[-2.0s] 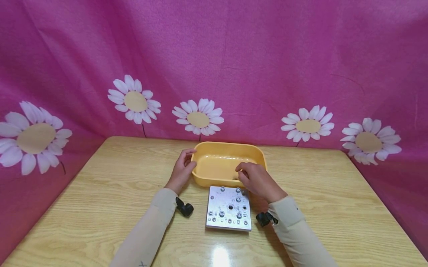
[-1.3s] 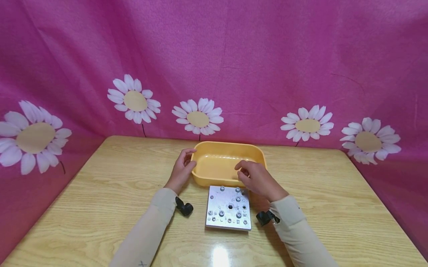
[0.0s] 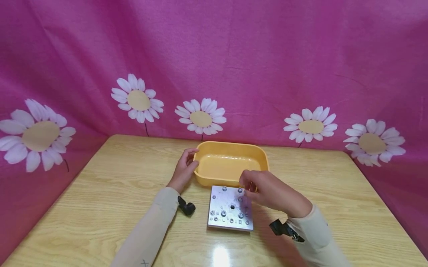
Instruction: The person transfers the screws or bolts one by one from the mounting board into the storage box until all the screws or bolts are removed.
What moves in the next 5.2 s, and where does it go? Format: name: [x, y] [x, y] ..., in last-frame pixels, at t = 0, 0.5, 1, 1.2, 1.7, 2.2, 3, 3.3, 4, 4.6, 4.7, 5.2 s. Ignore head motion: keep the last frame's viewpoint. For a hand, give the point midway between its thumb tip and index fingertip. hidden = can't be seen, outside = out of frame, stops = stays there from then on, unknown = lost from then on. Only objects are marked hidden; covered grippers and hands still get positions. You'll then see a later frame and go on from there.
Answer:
small metal screw: [247, 222] [247, 222] hidden hidden hidden hidden hidden hidden hidden hidden hidden [245, 193]
right hand: [245, 189] [251, 210] [251, 218] [250, 219] [249, 220] [249, 220] [248, 219] [247, 219] [249, 217] [252, 209] [253, 206] [249, 188]

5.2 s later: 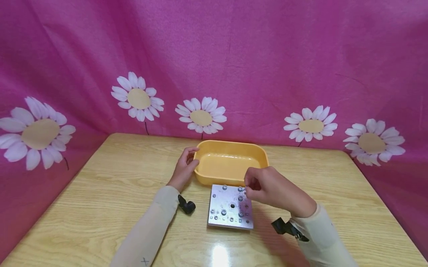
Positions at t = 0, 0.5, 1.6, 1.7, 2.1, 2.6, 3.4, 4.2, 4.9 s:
small metal screw: [245, 192] [240, 177] [235, 172] [235, 172] [233, 172] [233, 171] [243, 176] stops
right hand: [249, 187] [244, 175] [236, 167] [236, 166] [234, 167] [237, 160] [248, 164] [235, 214] [232, 215]

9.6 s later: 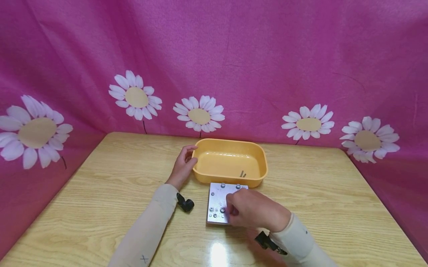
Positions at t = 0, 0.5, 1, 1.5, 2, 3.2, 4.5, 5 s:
small metal screw: hidden hidden hidden hidden [238, 195] [238, 173] [235, 171] [234, 171]
right hand: [231, 213] [232, 211] [233, 210] [235, 204] [243, 190] [241, 168] [237, 168] [235, 167]

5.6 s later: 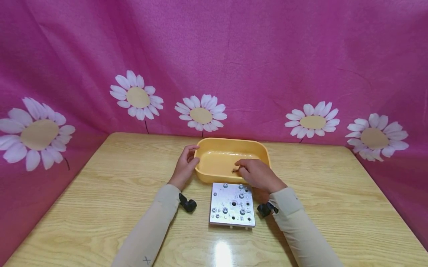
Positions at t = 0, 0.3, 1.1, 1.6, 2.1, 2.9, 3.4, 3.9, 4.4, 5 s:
small metal screw: [235, 171] [236, 171] hidden hidden hidden [242, 175] stops
right hand: [238, 166] [238, 166] [235, 165] [230, 183] [227, 201] [221, 211] stops

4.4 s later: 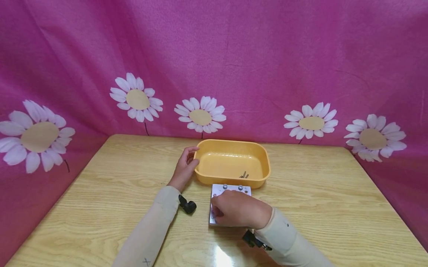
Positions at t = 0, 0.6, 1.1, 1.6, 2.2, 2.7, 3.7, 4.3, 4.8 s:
small metal screw: hidden hidden hidden hidden hidden [219, 210] [228, 188] [238, 170] [240, 171]
right hand: [219, 213] [219, 213] [219, 212] [221, 208] [221, 203] [222, 200] [233, 182] [237, 167] [239, 166]

